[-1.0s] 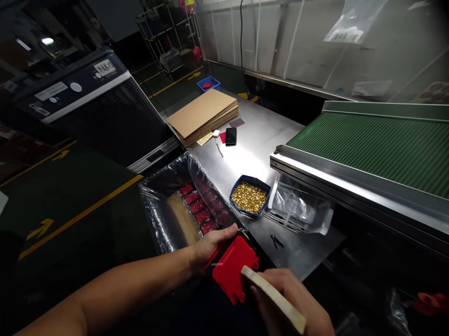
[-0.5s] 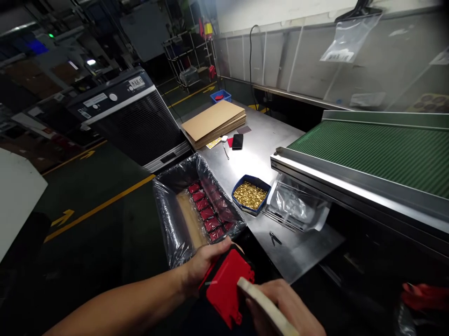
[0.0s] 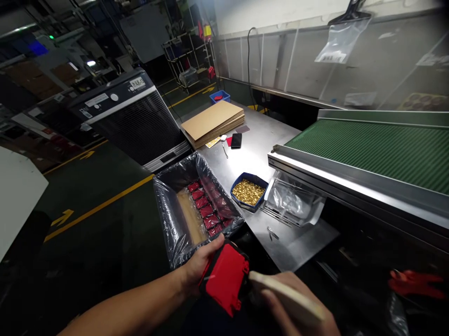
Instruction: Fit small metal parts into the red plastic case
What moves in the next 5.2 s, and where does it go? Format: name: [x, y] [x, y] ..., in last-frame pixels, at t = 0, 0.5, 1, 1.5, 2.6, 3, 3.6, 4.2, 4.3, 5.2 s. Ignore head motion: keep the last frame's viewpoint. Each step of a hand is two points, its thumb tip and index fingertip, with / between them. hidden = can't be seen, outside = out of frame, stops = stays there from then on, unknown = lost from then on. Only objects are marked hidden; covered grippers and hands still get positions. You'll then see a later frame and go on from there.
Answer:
red and black plastic case: [226, 278] [213, 270] [207, 273] [209, 269] [214, 267] [218, 266] [223, 260] [244, 281] [243, 284] [244, 268]
flat beige scraper: [286, 295] [294, 255] stops
small metal clippers: [272, 233] [272, 233] [277, 230] [256, 243] [244, 255] [246, 252] [261, 255] [276, 246] [274, 245] [294, 281]
left hand: [220, 233]/[239, 253] [209, 229]/[231, 245] [205, 235]/[221, 250] [204, 230]/[222, 243] [209, 229]/[223, 237] [212, 229]/[227, 236] [212, 223]/[230, 230] [228, 244]/[232, 240] [241, 242]/[249, 254] [236, 237]/[257, 255]
right hand: [264, 289]/[261, 276] [291, 244]/[308, 245] [271, 232]/[276, 229] [256, 244]/[256, 240] [241, 265]/[258, 259] [245, 261]/[258, 261] [270, 249]/[257, 253] [277, 245]/[265, 252] [273, 247]/[263, 251] [263, 268]/[283, 274]

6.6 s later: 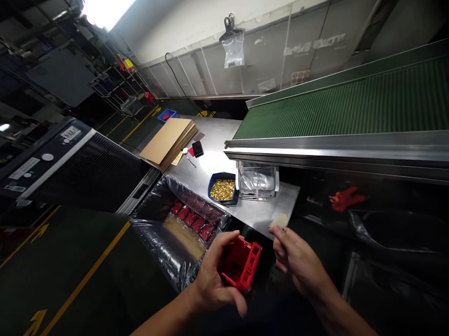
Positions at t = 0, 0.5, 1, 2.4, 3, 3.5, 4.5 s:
red and black plastic case: [241, 264] [250, 280] [258, 294] [248, 307] [247, 298] [243, 308] [244, 299]
small metal clippers: [274, 232] [281, 244] [301, 273] [280, 258] [268, 259] [242, 278] [241, 276]
left hand: [241, 322]/[236, 234] [267, 325]/[252, 246] outside/[267, 263] [235, 274]/[232, 291] [217, 245]/[250, 252] [218, 248]/[252, 257] [218, 248]/[251, 249]
right hand: [273, 225]/[269, 233] [286, 241]/[276, 241] [298, 277]/[296, 262] [277, 262]/[277, 259] [265, 265]/[267, 269] [245, 287]/[240, 285] [243, 283]/[242, 293]

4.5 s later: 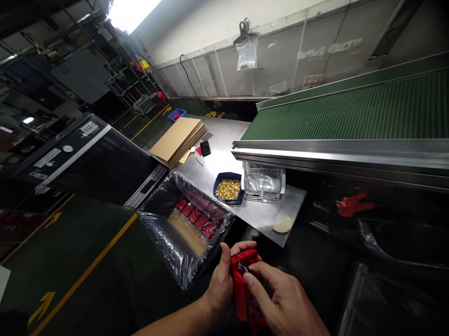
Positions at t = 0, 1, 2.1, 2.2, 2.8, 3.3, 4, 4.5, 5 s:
red and black plastic case: [245, 290] [246, 297] [252, 305] [253, 305] [252, 303] [253, 281] [264, 278] [237, 259] [242, 247]
small metal clippers: [243, 269] [249, 268] [250, 270] [249, 269] [251, 266] [288, 269] [278, 241] [269, 222] [263, 198]
left hand: [222, 241]/[254, 245] [227, 240]/[259, 253] [231, 239]/[270, 265] [233, 239]/[271, 267] [234, 238]/[256, 272] [225, 238]/[255, 258] [252, 263]/[257, 257] [238, 275]/[231, 249] [238, 262]/[225, 245]
right hand: [245, 274]/[244, 285] [253, 276]/[247, 277] [257, 275]/[246, 262] [259, 275]/[246, 264] [258, 274]/[250, 262] [293, 277]/[271, 271] [287, 240]/[268, 251] [268, 215]/[263, 219] [264, 223]/[242, 233]

